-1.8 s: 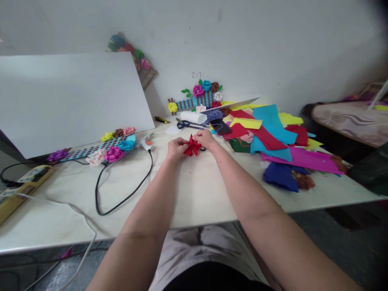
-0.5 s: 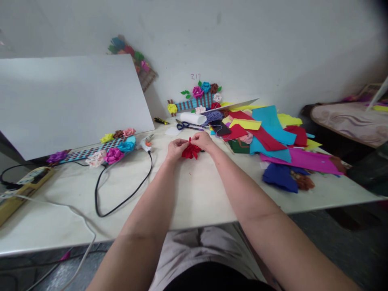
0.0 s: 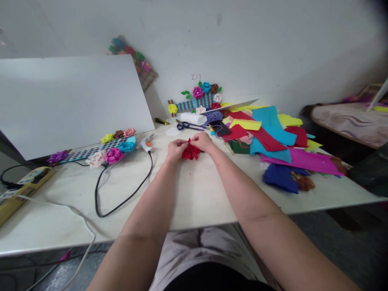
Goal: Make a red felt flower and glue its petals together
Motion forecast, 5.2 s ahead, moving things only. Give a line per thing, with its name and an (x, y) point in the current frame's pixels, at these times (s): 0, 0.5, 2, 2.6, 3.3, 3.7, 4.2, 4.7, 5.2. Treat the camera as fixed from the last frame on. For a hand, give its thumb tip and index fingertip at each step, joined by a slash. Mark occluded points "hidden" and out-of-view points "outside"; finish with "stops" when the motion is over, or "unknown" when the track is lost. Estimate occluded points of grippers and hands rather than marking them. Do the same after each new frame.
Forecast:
red felt flower: (191, 150) (191, 151) (187, 148) (185, 147) (188, 146) (186, 147) (186, 149) (185, 150) (183, 143)
left hand: (189, 144)/(188, 144) (189, 143)/(187, 144) (186, 140)/(185, 142) (185, 138)/(184, 142) (187, 139)/(187, 142) (187, 138)/(185, 142) (188, 140)/(186, 144) (187, 142)/(183, 145) (183, 136)/(181, 141)
right hand: (191, 143)/(190, 144) (191, 143)/(190, 144) (187, 140)/(186, 141) (187, 140)/(186, 141) (189, 140)/(187, 142) (188, 141)/(186, 145) (187, 142)/(186, 145) (187, 143)/(186, 146) (187, 139)/(184, 138)

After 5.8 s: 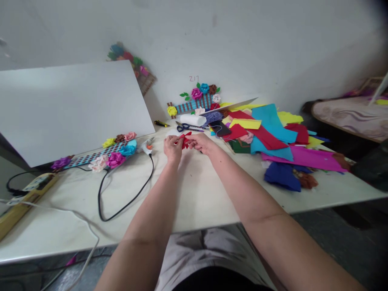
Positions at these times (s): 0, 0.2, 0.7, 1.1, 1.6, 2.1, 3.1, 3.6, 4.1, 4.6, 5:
right hand: (186, 137)/(186, 141) (187, 139)/(187, 141) (188, 142)/(190, 143) stops

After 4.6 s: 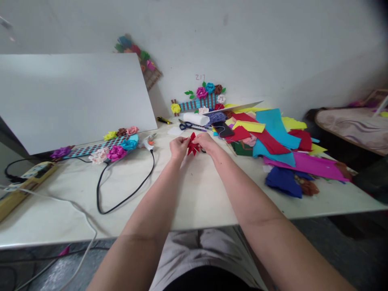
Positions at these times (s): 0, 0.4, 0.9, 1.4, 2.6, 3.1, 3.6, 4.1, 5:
red felt flower: (193, 145) (193, 145) (192, 143) (190, 140) (187, 134) (189, 134) (190, 135) (192, 138) (189, 141)
left hand: (190, 138)/(189, 142) (190, 137)/(188, 142) (190, 139)/(191, 142) (187, 138)/(189, 141) (192, 139)/(186, 132) (189, 136)/(189, 135) (188, 137)/(189, 139) stops
right hand: (193, 143)/(195, 142) (193, 141)/(196, 141) (191, 142)/(193, 142) (190, 140)/(191, 144) (192, 136)/(194, 136) (191, 136)/(193, 137) (191, 135)/(193, 137) (189, 138)/(193, 139) (188, 140)/(190, 143)

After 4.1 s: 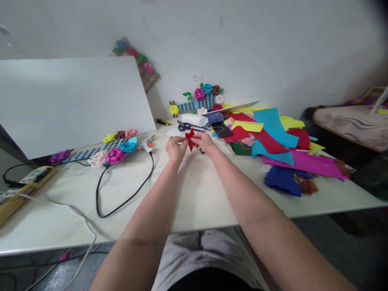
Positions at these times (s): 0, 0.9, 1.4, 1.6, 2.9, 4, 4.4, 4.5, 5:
right hand: (188, 139)/(192, 140) (187, 141)/(189, 144) (188, 141)/(188, 144) (188, 141)/(189, 144) (188, 141)/(189, 144) (189, 143)/(189, 144) (190, 131)/(190, 139) (197, 127)/(198, 133) (195, 137)/(193, 137)

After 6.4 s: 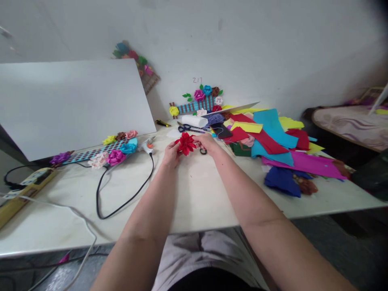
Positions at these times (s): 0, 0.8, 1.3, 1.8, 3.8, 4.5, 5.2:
thin wooden stick: (230, 149) (230, 149) (230, 149) (230, 149) (223, 142) (207, 145) (199, 136)
right hand: (192, 137)/(194, 142) (190, 140)/(191, 140) (189, 142)/(192, 143) (190, 142)/(191, 142) (225, 144)/(226, 142) (204, 136)/(205, 133) (198, 140)/(197, 138)

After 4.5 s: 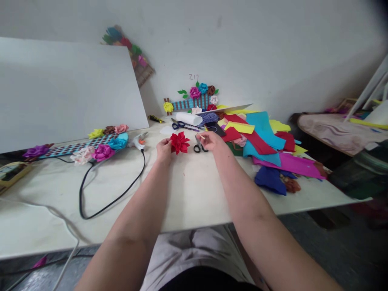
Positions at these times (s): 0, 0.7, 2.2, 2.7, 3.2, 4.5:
thin wooden stick: (201, 144) (194, 134) (185, 128) (185, 130) (185, 135) (190, 140)
left hand: (177, 139)/(174, 141) (175, 138)/(171, 140) (181, 139)/(176, 143) (181, 140)/(176, 144) (182, 140)/(176, 144) (184, 142)/(182, 139)
right hand: (198, 134)/(199, 132) (192, 138)/(191, 136) (190, 134)/(188, 139) (190, 137)/(188, 140) (190, 139)/(186, 138) (189, 141)/(184, 138)

